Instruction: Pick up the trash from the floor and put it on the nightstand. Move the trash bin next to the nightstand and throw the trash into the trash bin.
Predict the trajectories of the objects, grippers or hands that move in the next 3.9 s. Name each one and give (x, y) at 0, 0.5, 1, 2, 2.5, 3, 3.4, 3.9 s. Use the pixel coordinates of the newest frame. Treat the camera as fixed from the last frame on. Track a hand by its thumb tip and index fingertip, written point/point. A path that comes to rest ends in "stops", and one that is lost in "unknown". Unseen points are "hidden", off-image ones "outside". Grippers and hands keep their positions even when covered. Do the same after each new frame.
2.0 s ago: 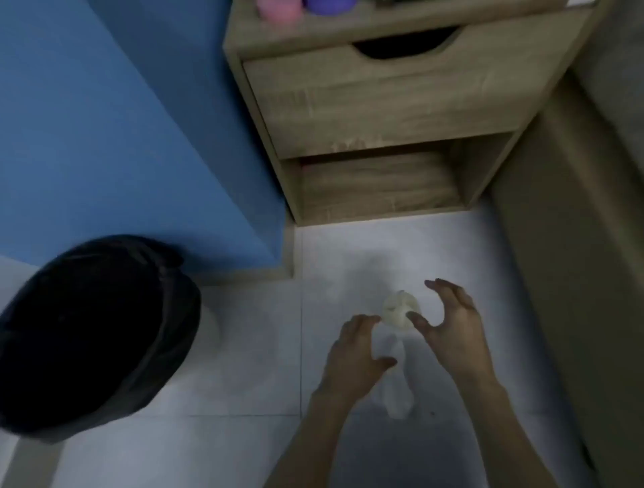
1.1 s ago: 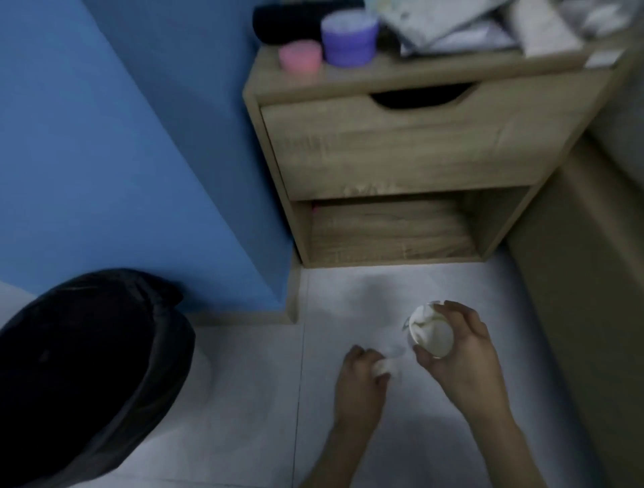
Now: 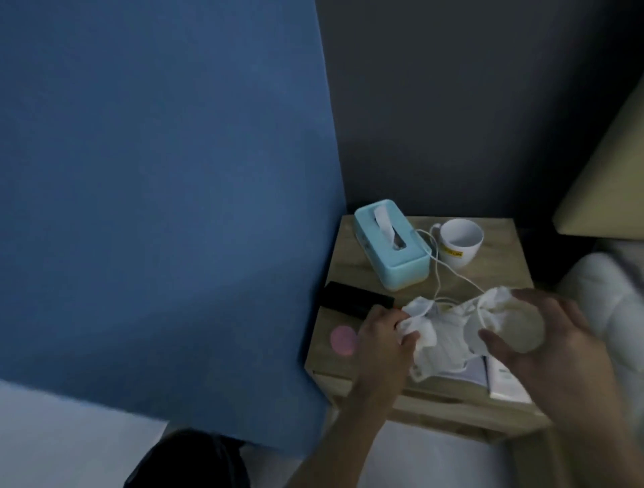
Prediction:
white paper cup stuffed with tissue: (505, 325) (547, 252) (515, 255) (495, 270) (488, 269) (499, 268) stops
crumpled white tissue: (419, 322) (507, 253) (489, 264) (474, 270) (464, 274) hidden hidden hidden
left hand: (412, 329)/(408, 313) (493, 264)/(493, 251) (479, 270)/(476, 261) (472, 275)/(462, 262) (453, 278)/(449, 271) (409, 302)/(412, 296) (283, 408)/(291, 378) outside
right hand: (484, 338)/(513, 296) (528, 267)/(551, 228) (503, 267)/(521, 236) (490, 282)/(499, 250) (481, 279)/(492, 249) (447, 277)/(438, 263) (313, 367)/(306, 354) outside

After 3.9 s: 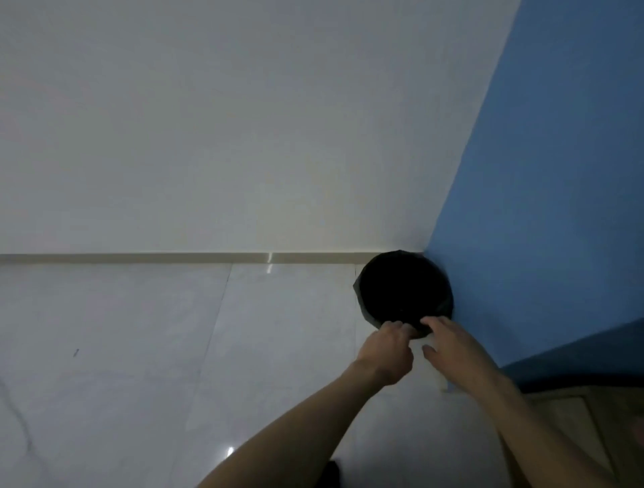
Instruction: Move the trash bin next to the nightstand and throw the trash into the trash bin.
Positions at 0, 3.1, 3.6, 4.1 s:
trash bin with black liner: (404, 292) (402, 477) (409, 453) (409, 453)
right hand: (420, 342)/(420, 315) outside outside outside

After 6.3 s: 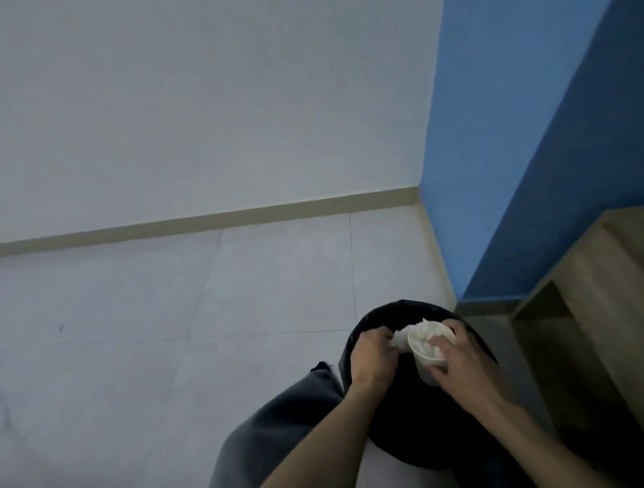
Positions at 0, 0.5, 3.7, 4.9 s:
white paper cup stuffed with tissue: (430, 347) (421, 365) (415, 388) hidden
crumpled white tissue: (399, 340) (399, 364) (373, 212) (373, 212)
scissors packaging card: hidden hidden (468, 354) (416, 378)
left hand: (394, 347)/(396, 346) (407, 371)/(400, 369) (358, 377)/(359, 340) (357, 378)/(358, 338)
right hand: (425, 365)/(427, 344) (417, 380)/(420, 353) (499, 352)/(496, 360) (448, 393)/(479, 375)

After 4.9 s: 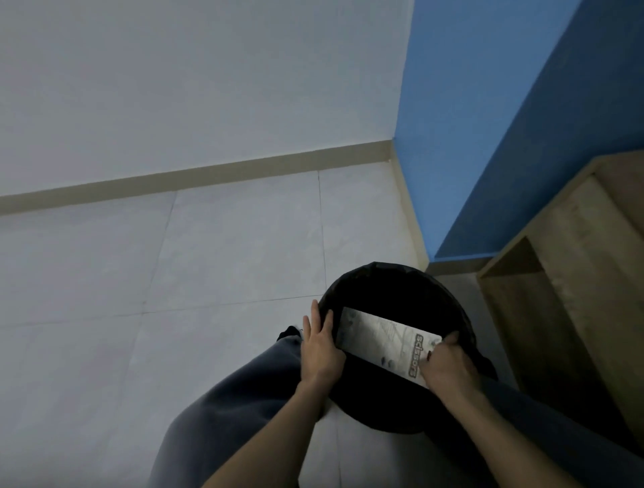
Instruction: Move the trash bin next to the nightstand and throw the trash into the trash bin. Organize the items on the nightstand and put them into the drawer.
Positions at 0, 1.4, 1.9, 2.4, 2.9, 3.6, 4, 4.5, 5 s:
trash bin with black liner: (401, 347) (381, 317) (365, 232) (351, 175) (347, 169) stops
scissors packaging card: (390, 345) (347, 166) (347, 166) (347, 166) (347, 166) hidden hidden hidden hidden
left hand: (328, 349)/(328, 306) (329, 314)/(323, 277) (324, 226)/(313, 204) (319, 166)/(303, 149) (343, 183)/(345, 166) (526, 251)/(544, 221) outside outside outside
right hand: (423, 358)/(455, 338) (415, 322)/(428, 298) (391, 230)/(403, 212) (375, 163)/(387, 148) (366, 173)/(370, 161) (577, 220)/(573, 190) outside outside outside

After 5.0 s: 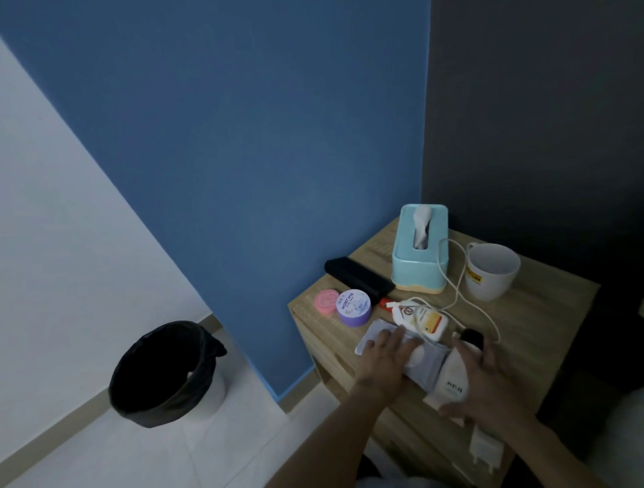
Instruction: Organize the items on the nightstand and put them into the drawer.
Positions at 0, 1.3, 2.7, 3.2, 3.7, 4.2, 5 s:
wooden nightstand drawer: (342, 370) (342, 370) (360, 398) (366, 430) (351, 447) (341, 442) (340, 453)
lavender wet wipes pack: (404, 353) (406, 330) stops
white tube with black cap: (455, 375) (462, 343) (456, 360) stops
left hand: (409, 374)/(416, 335) (426, 362)/(416, 321) (370, 381)/(343, 378) (355, 407)/(334, 395) (298, 466)/(290, 448) (290, 469)/(283, 451) (291, 477)/(284, 455)
right hand: (431, 401)/(456, 327) (432, 369)/(449, 358) (393, 391)/(400, 374) (395, 395)/(400, 373) (389, 402)/(400, 381) (392, 393)/(400, 374) (398, 399)/(398, 368)

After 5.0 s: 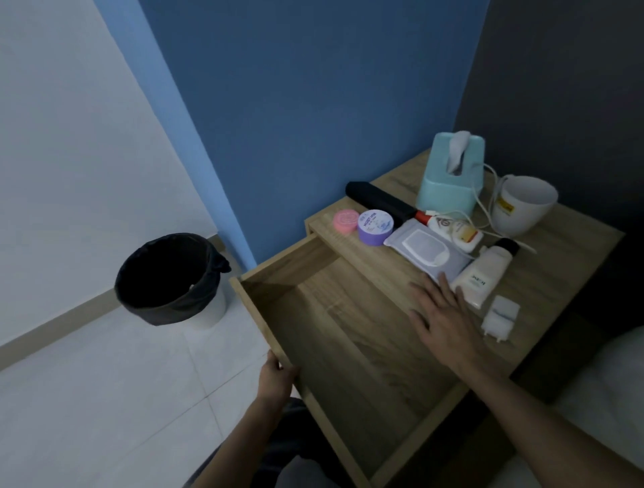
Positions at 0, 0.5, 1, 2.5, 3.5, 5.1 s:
wooden nightstand drawer: (342, 357) (344, 360) (326, 318) stops
lavender wet wipes pack: (428, 251) (428, 251) (428, 251) (443, 270) (374, 281) (305, 318)
white tube with black cap: (485, 274) (485, 274) (485, 274) (487, 277) (440, 254) (307, 290)
left hand: (297, 368)/(291, 353) (294, 356)/(252, 340) (418, 263)/(409, 232) (436, 285)/(428, 246) (359, 296)/(364, 251) (296, 307)/(294, 286)
right hand: (414, 308)/(413, 285) (408, 309)/(411, 292) (474, 263)/(485, 242) (490, 269)/(503, 239) (445, 283)/(455, 248) (313, 301)/(311, 284)

